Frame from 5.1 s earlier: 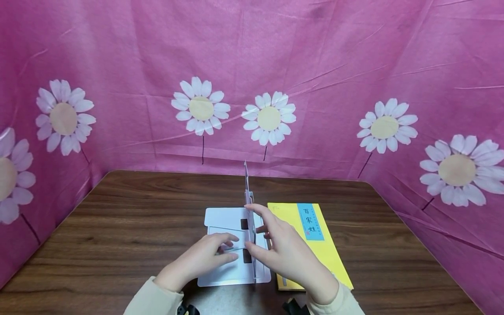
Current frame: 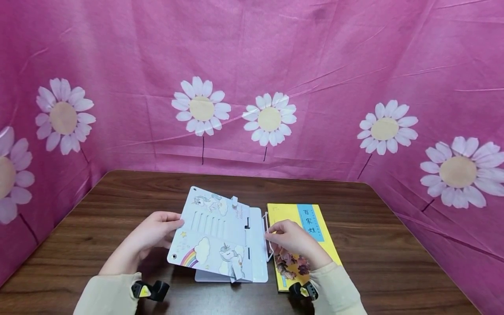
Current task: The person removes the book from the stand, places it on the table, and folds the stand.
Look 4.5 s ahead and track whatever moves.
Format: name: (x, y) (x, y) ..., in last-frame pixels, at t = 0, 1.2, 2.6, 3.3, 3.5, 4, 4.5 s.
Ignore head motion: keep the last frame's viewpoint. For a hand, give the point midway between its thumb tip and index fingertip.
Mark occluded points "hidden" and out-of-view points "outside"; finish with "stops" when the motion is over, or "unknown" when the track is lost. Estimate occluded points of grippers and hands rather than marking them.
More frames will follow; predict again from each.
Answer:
left hand: (190, 226) (182, 244) stops
right hand: (269, 241) (270, 243) (267, 232) (258, 234) (257, 235) (253, 244) (253, 250)

